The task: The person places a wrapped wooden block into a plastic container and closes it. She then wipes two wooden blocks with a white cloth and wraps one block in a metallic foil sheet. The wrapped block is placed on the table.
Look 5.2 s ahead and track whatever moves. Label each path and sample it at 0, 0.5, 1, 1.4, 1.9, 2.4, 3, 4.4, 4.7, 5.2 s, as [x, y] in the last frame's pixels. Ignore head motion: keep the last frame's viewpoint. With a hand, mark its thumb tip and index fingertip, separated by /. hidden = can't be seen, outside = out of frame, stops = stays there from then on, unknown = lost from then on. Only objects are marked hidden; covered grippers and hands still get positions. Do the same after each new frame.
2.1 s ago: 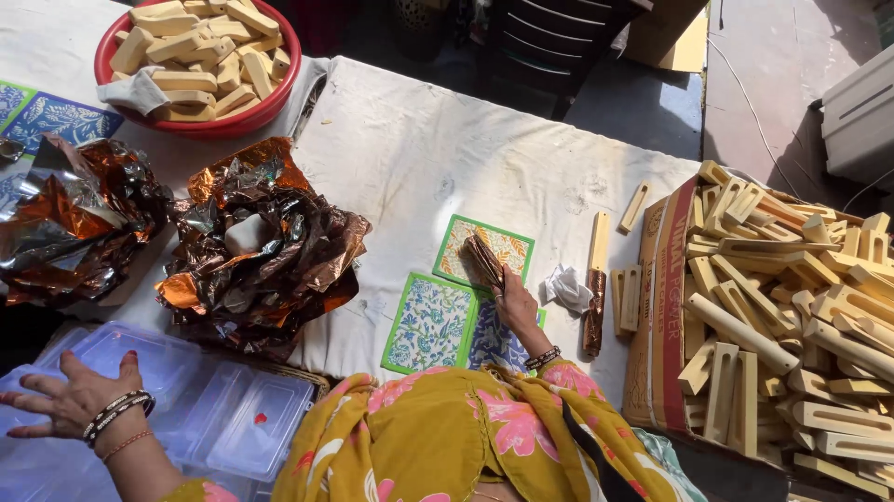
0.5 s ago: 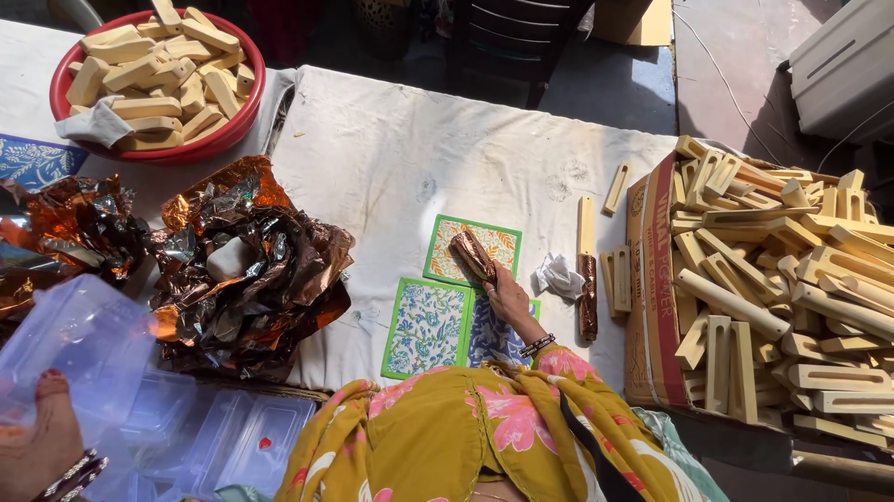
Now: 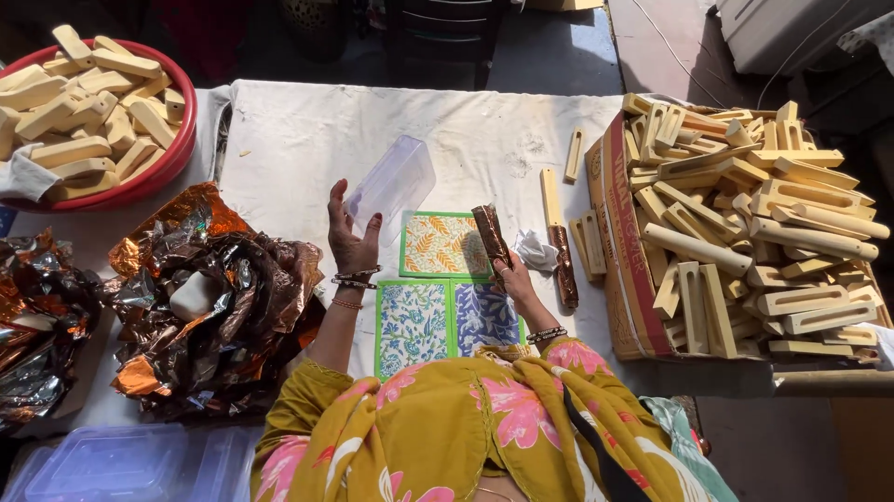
clear plastic container with lid: [390, 185] [433, 238] [431, 239] [438, 244] [443, 246] [440, 249] [429, 247] [442, 258] stops
foil-wrapped wooden block: [492, 238] [491, 241] [476, 225] [485, 226] [468, 215] [465, 224] [478, 239] [439, 269] stops
left hand: [380, 214]/[342, 180] [440, 284]/[439, 252] [436, 274]/[440, 254] [431, 274]/[437, 254] [426, 251]/[429, 240] [425, 236]/[426, 226] [400, 241]/[405, 240] [420, 259]/[402, 230] [415, 260]/[410, 238] [417, 263]/[408, 238]
right hand: [496, 260]/[497, 248] [494, 263]/[496, 252] [477, 239]/[472, 237] [489, 238]/[481, 238] [471, 244]/[477, 222] [469, 253]/[478, 232] [484, 265]/[493, 246] [462, 275]/[444, 255] [456, 277]/[444, 259] [465, 282]/[447, 259]

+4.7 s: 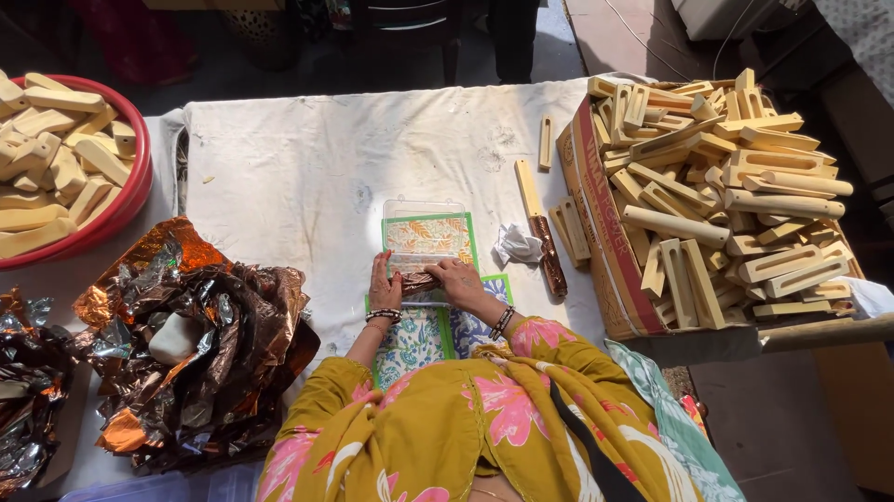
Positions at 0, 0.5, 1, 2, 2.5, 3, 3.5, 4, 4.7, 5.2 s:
foil-wrapped wooden block: [548, 257] [548, 257] [548, 257] [545, 244] [437, 253] [414, 269] [410, 267] [412, 267] [418, 269] [421, 266]
left hand: [397, 271]/[388, 249] [399, 273]/[387, 249] [404, 280]/[411, 271] [402, 284]/[394, 257] [406, 283]/[378, 251] [407, 284]/[380, 251] [405, 284]/[383, 252] [408, 285]/[379, 252] [402, 279]/[384, 247] [401, 278]/[380, 267]
right hand: [440, 283]/[425, 267] [450, 286]/[429, 266] [439, 285]/[428, 268] [541, 263]/[553, 254] [459, 265]/[452, 245] [440, 264]/[424, 252] [434, 270]/[420, 253] [424, 262]/[424, 258] [444, 272]/[458, 245] [448, 274]/[452, 268]

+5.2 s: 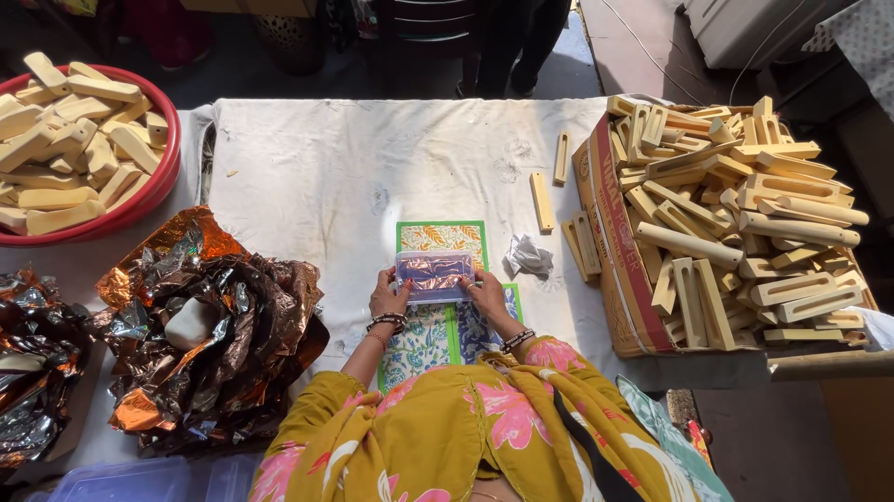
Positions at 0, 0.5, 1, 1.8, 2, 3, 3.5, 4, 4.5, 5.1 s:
clear plastic container with lid: [434, 276] [439, 203] [435, 194] [407, 251] [428, 229] [433, 214] [420, 227] [410, 215] [416, 197] [410, 189]
foil-wrapped wooden block: [434, 284] [439, 214] [435, 204] [408, 259] hidden hidden hidden [414, 226] [420, 209] hidden
foil-wrapped wooden block: [434, 268] [438, 195] [434, 184] [404, 241] hidden hidden hidden [406, 204] [411, 186] hidden
white wiping cloth: [528, 257] [528, 257] [523, 243] [516, 226] [414, 225] [427, 220] [444, 210] [461, 199] [463, 218] [441, 243]
left hand: [412, 280]/[393, 268] [408, 202]/[389, 179] [406, 191]/[387, 164] [381, 247]/[373, 242] [405, 232]/[397, 227] [402, 220]/[392, 212] [392, 222]/[386, 218] [370, 214]/[342, 197] [385, 207]/[361, 186] [411, 211]/[381, 199]
right hand: [459, 278]/[464, 273] [474, 221]/[480, 189] [471, 230]/[461, 198] [516, 227]/[518, 221] [447, 219]/[440, 213] [412, 217]/[402, 193] [417, 220]/[415, 187] [461, 195]/[455, 176] [481, 189]/[461, 179] [461, 215]/[450, 204]

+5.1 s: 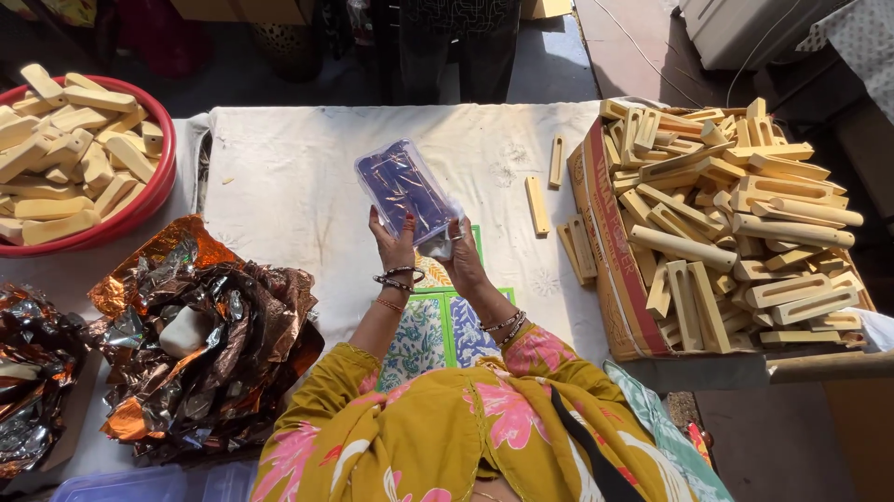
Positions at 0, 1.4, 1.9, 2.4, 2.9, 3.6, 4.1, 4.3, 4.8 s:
clear plastic container with lid: [407, 192] [417, 228] [425, 226] [422, 224] [430, 216] [424, 216] [415, 207] [415, 223] [410, 222]
white wiping cloth: [439, 245] hidden [450, 190] [474, 209] [403, 218] [403, 203] [401, 222] [435, 166] [458, 248]
left hand: [408, 215]/[378, 203] [365, 216]/[375, 221] [415, 227]/[418, 225] [359, 215]/[381, 214] [389, 221]/[398, 212] [392, 222]/[389, 212] [382, 219]/[382, 208] [398, 223]/[391, 211] [380, 225]/[349, 199]
right hand: [458, 217]/[447, 207] [454, 192]/[441, 194] [450, 196]/[443, 191] [459, 212]/[454, 207] [394, 251]/[393, 216] [405, 240]/[395, 208] [395, 252]/[389, 217] [430, 190]/[433, 157] [467, 210]/[451, 201]

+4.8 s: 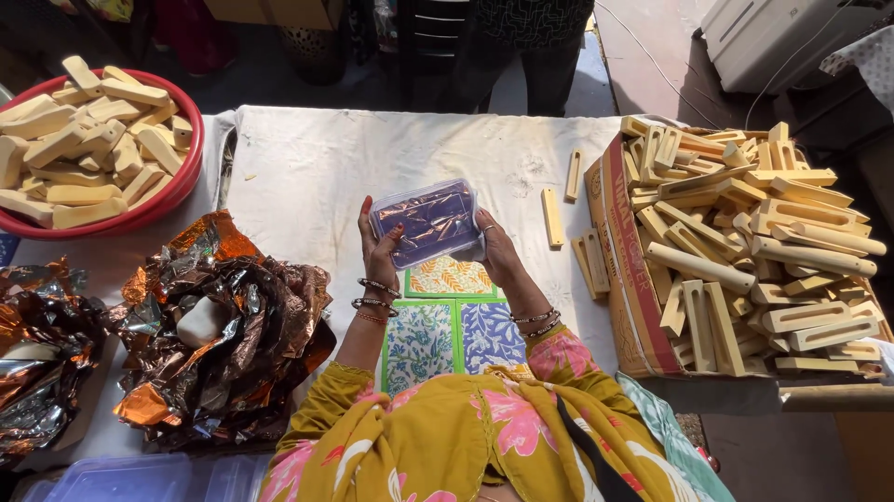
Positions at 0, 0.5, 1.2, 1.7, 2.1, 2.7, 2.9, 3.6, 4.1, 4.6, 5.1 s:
clear plastic container with lid: [426, 223] [432, 229] [454, 252] [463, 285] [453, 234] [425, 221] [416, 211] [443, 217] [435, 188] [443, 188] [484, 92]
white wiping cloth: [472, 251] [481, 233] [476, 204] [463, 227] [432, 211] [491, 241] [483, 267] [491, 282] stops
left hand: [396, 225]/[367, 197] [403, 230]/[383, 205] [420, 237]/[411, 231] [450, 270]/[444, 245] [418, 225]/[406, 216] [385, 216]/[385, 208] [381, 216]/[375, 203] [428, 240]/[426, 239] [436, 217]/[427, 212] [444, 219]/[438, 213] [445, 240]/[439, 214]
right hand: [482, 214]/[467, 204] [478, 208]/[466, 199] [475, 210]/[472, 200] [458, 243]/[453, 238] [421, 247]/[418, 219] [503, 225]/[500, 227] [481, 261]/[490, 245] [478, 219]/[468, 217] [462, 219]/[462, 213] [467, 223]/[462, 225] [508, 126]/[504, 128]

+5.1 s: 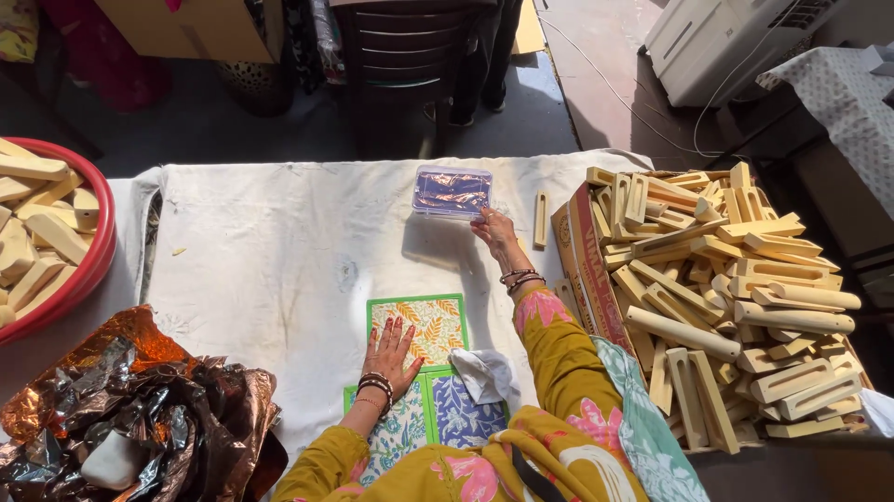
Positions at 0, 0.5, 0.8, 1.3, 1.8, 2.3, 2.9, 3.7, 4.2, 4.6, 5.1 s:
clear plastic container with lid: [451, 192] [501, 162] [498, 159] [498, 159] [501, 154] [513, 141] [493, 160] stops
slotted wooden block: [541, 219] [540, 222] [539, 223] [537, 227] [536, 237] stops
pale wooden block: hidden hidden hidden hidden hidden hidden hidden hidden hidden [689, 280] [676, 252]
left hand: [421, 360]/[412, 326] [416, 351]/[408, 318] [413, 353]/[406, 319] [414, 348]/[403, 316] [415, 347]/[406, 314] [412, 346]/[403, 315] [411, 346]/[399, 314] [395, 396]/[387, 371] [408, 411]/[406, 392] [402, 409]/[402, 391] [413, 406]/[413, 387]
right hand: [483, 208]/[478, 207] [534, 175]/[529, 175] [538, 188]/[548, 174] [532, 235]/[540, 221] [463, 178]/[468, 150] [490, 173]/[481, 150] [428, 263]/[430, 240] [550, 325]/[549, 309] [672, 282]/[672, 258] [670, 296]/[686, 288] [683, 270]/[693, 262]

